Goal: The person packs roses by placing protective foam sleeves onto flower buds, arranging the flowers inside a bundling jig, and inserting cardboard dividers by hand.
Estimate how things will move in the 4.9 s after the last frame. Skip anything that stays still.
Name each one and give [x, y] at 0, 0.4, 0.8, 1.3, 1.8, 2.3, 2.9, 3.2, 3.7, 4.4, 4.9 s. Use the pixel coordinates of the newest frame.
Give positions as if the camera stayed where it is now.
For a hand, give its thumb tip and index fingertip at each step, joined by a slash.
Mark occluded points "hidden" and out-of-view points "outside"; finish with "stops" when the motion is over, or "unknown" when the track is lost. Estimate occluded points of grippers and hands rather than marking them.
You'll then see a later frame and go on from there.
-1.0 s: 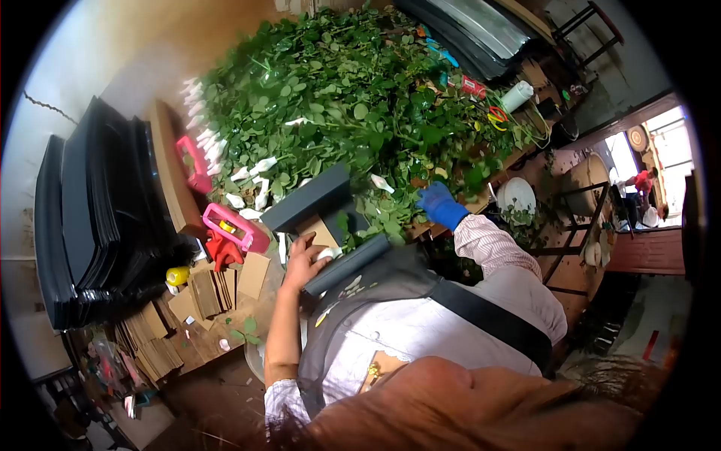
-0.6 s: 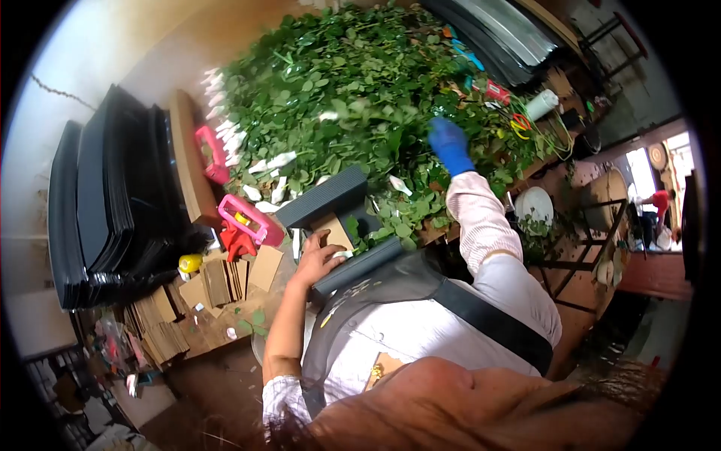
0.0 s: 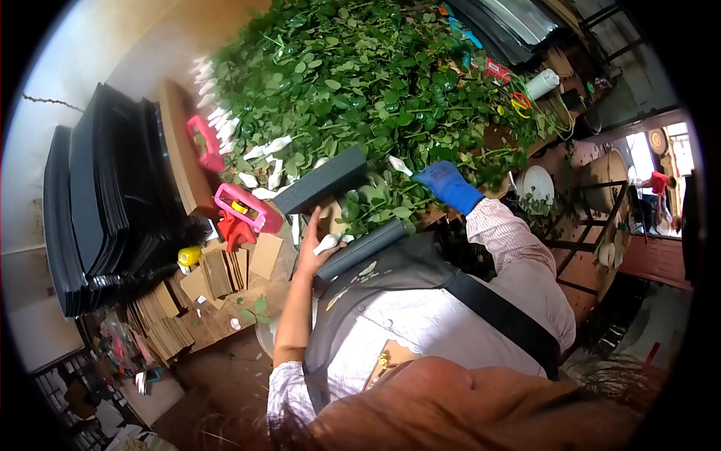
leafy rose with white foam sleeve: [351, 124] [351, 124] [354, 118] [392, 176] [393, 187] hidden hidden hidden hidden hidden hidden
leafy rose with white foam sleeve: hidden hidden hidden [327, 126] [327, 126] [339, 131] [355, 113] [386, 176] [397, 189] [397, 189] hidden
small bunch of sleeved roses: hidden hidden hidden hidden hidden hidden hidden [354, 129] [354, 129] [354, 129] [370, 58]
left hand: [345, 245]/[320, 208] [343, 244]/[335, 220] [338, 238]/[336, 222] [338, 230]/[317, 208] [338, 230]/[330, 212] [332, 221]/[327, 215] [331, 222]/[327, 217] [333, 221]/[319, 212] stops
right hand: [430, 181]/[418, 179] [434, 178]/[426, 174] [365, 112]/[361, 103] [414, 172]/[400, 169] [350, 94]/[341, 86] [402, 82]/[389, 75] [396, 104]/[384, 92] [441, 147]/[420, 149] [409, 138]/[402, 118] [401, 149]/[379, 111] [424, 56]/[409, 44]

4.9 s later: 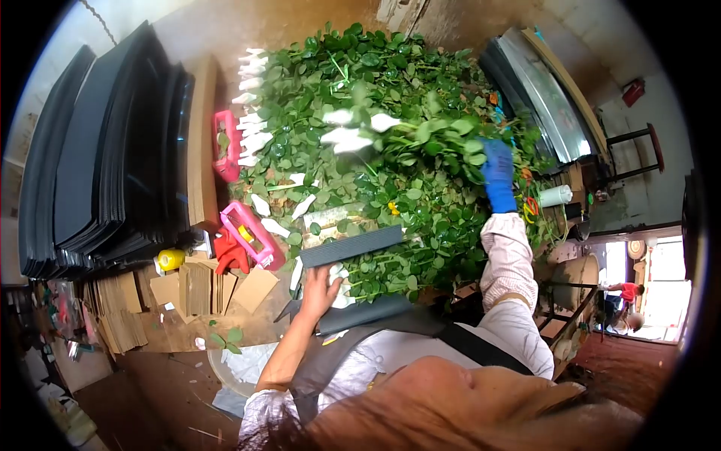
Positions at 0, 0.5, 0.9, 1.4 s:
small bunch of sleeved roses: [439, 141] [351, 197] stops
large bunch of sleeved roses: [366, 62] [366, 62] [357, 64] [373, 101]
right hand: [483, 156]/[476, 139] [378, 152]/[369, 127] [348, 54]/[339, 42] [378, 84]/[367, 78]

